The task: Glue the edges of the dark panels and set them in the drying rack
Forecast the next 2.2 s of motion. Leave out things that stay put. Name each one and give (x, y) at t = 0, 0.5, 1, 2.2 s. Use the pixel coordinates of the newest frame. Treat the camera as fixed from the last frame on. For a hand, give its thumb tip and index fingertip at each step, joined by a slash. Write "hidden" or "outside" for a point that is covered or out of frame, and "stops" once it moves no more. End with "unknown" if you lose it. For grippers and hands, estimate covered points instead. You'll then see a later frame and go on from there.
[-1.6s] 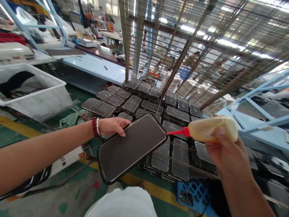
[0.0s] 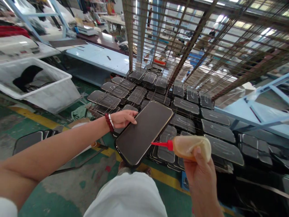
glue squeeze bottle with red nozzle: (190, 147) (184, 151) (188, 150) (207, 146)
dark rounded panel with pale edging: (144, 133) (145, 124) (144, 117) (176, 135)
left hand: (136, 125)/(145, 119) (136, 120)/(143, 114) (135, 117)/(138, 111) (170, 130)/(170, 124)
right hand: (197, 146)/(196, 139) (190, 149)/(191, 141) (193, 150)/(193, 145) (219, 143)/(215, 136)

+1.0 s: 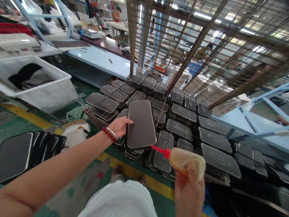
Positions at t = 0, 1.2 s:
glue squeeze bottle with red nozzle: (185, 162) (205, 158)
dark rounded panel with pale edging: (141, 124) (174, 144)
left hand: (133, 123)/(136, 118) (167, 139)/(168, 132)
right hand: (191, 163)/(191, 157) (216, 156)/(213, 148)

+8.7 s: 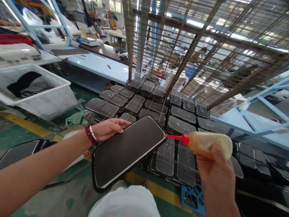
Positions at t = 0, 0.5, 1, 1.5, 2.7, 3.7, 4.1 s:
glue squeeze bottle with red nozzle: (208, 145) (197, 145) (179, 154) (166, 163) (175, 159) (170, 150) (155, 147)
dark rounded panel with pale edging: (129, 153) (131, 148) (133, 143) (132, 135) (138, 125) (132, 118) (148, 124)
left hand: (123, 133)/(133, 125) (126, 132)/(133, 124) (125, 130)/(133, 122) (122, 126)/(128, 118) (127, 129)/(125, 121) (128, 126)/(126, 122) (147, 132)/(143, 132)
right hand: (215, 142)/(213, 138) (203, 144)/(203, 141) (184, 152)/(186, 146) (172, 161)/(174, 150) (179, 160)/(188, 151) (176, 146)/(172, 142) (162, 144)/(159, 138)

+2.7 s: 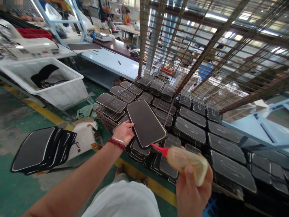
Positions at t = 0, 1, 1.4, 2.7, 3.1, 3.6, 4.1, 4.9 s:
glue squeeze bottle with red nozzle: (185, 163) (178, 152) (163, 148) (244, 144) (233, 140) (227, 145) (213, 156) (195, 174)
dark rounded panel with pale edging: (146, 123) (141, 116) (156, 123) (149, 150) (146, 154) (147, 154) (147, 151) (149, 142)
left hand: (135, 126)/(133, 118) (136, 123)/(134, 119) (155, 131)/(151, 131) (141, 141)/(152, 128) (138, 143)/(149, 130) (139, 142)/(149, 130) (139, 141)/(150, 128) (140, 136)/(149, 128)
right hand: (189, 165)/(200, 156) (185, 150)/(180, 144) (171, 146)/(167, 138) (261, 144)/(246, 131) (247, 141)/(243, 126) (237, 144)/(237, 140) (222, 156)/(220, 149) (204, 174)/(203, 159)

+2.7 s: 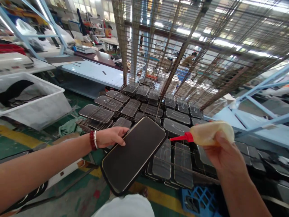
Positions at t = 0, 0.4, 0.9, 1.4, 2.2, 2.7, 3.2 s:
glue squeeze bottle with red nozzle: (210, 133) (201, 131) (199, 137) (190, 149) (178, 168) (185, 167) (178, 145)
dark rounded panel with pale edging: (134, 155) (131, 159) (132, 159) (133, 156) (136, 147) (134, 135) (144, 146)
left hand: (125, 147)/(135, 132) (122, 150)/(133, 135) (124, 149)/(134, 135) (124, 148)/(135, 133) (126, 143)/(134, 133) (126, 136)/(131, 128) (137, 146)/(139, 138)
right hand: (218, 130)/(211, 122) (208, 130)/(207, 119) (205, 134)/(206, 131) (196, 147)/(195, 141) (184, 167)/(184, 154) (190, 166)/(192, 157) (182, 143)/(182, 140)

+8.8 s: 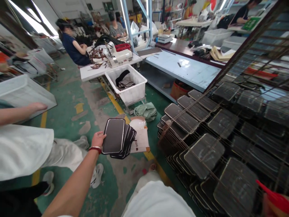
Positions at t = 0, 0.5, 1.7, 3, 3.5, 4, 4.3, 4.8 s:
dark rounded panel with pale edging: (113, 136) (203, 181) outside outside outside outside outside outside
left hand: (106, 135)/(106, 133) (192, 158)/(199, 149) (243, 189)/(266, 194) (244, 187)/(270, 195) (242, 187)/(266, 194) (246, 192)/(272, 200) (247, 193)/(272, 202) (251, 194)/(278, 202)

